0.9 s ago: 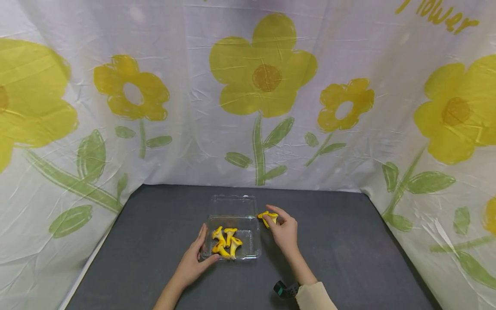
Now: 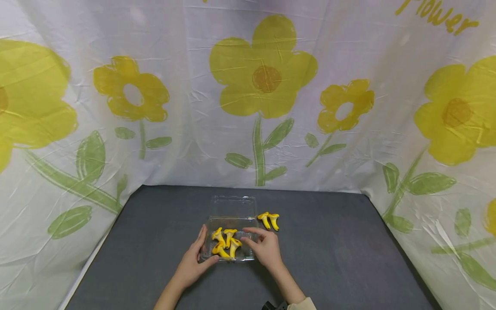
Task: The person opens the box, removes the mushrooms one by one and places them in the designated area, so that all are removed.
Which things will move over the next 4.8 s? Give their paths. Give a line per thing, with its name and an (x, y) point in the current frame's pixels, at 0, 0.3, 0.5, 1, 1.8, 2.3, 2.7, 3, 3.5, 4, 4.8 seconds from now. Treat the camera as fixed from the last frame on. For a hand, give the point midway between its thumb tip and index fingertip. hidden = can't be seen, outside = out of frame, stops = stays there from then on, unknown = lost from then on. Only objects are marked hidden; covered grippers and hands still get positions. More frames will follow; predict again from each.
yellow mushroom with pale underside: (234, 246) (234, 246) (234, 246) (234, 246) (234, 245) (235, 242) (236, 240) (238, 238) (240, 235) (251, 228) (283, 219)
right hand: (238, 234) (237, 237) (233, 241) (233, 244) (233, 243) (235, 240) (236, 238) (238, 236) (240, 233) (250, 227) (281, 219)

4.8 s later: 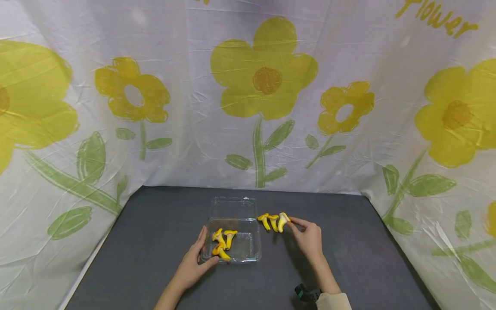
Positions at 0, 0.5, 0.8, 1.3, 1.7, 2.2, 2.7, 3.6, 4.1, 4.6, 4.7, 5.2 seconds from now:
right hand: (281, 220) (286, 219) (284, 219) (284, 221) (284, 221) (285, 221) (289, 220) (271, 214) (241, 221) (231, 225) (230, 225) (228, 230)

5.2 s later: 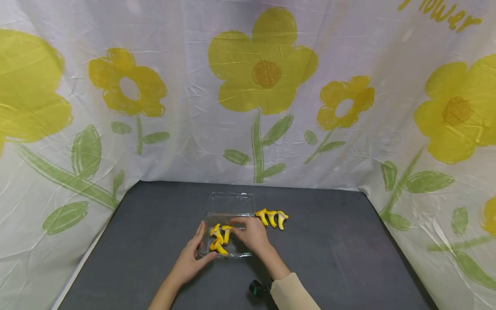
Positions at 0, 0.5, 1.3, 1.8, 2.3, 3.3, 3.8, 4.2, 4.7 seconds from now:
yellow mushroom with straight stem: (227, 232) (227, 232) (227, 230) (225, 227) (228, 219) (266, 226) (266, 235) stops
right hand: (226, 226) (225, 227) (226, 226) (223, 222) (228, 215) (265, 223) (264, 231) stops

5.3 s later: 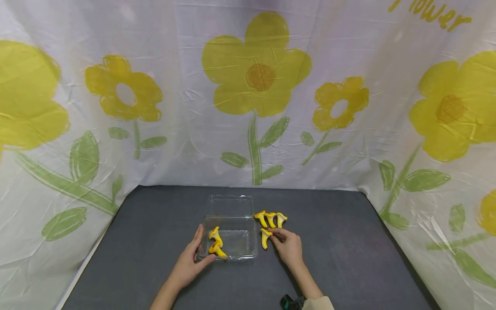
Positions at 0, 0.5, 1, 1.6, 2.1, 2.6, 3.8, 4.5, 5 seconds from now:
right hand: (264, 232) (264, 232) (265, 231) (259, 218) (233, 219) (218, 224) (210, 229) stops

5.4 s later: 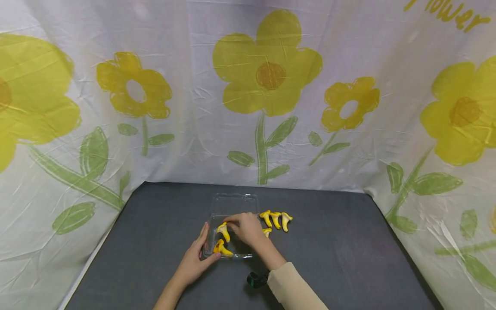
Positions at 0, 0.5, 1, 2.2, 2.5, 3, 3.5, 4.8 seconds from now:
yellow mushroom with flared cap: (224, 230) (233, 228) (240, 230) (282, 234) (279, 234) stops
right hand: (221, 222) (232, 220) (240, 224) (282, 228) (280, 228) (278, 229) (280, 228) (248, 219)

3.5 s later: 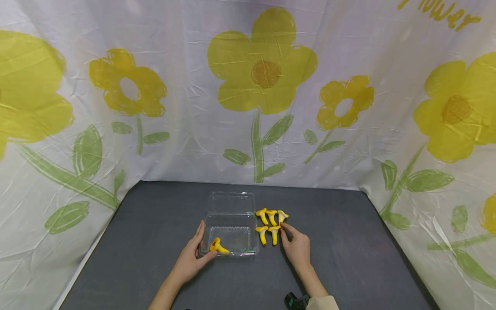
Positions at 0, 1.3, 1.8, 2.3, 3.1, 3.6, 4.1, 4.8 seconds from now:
yellow mushroom with orange cap: (219, 247) (219, 247) (219, 247) (219, 247) (219, 248) (218, 247) (217, 239) (228, 235)
right hand: (276, 226) (244, 217) (221, 218) (214, 232) (212, 241) (213, 240) (215, 232) (226, 228)

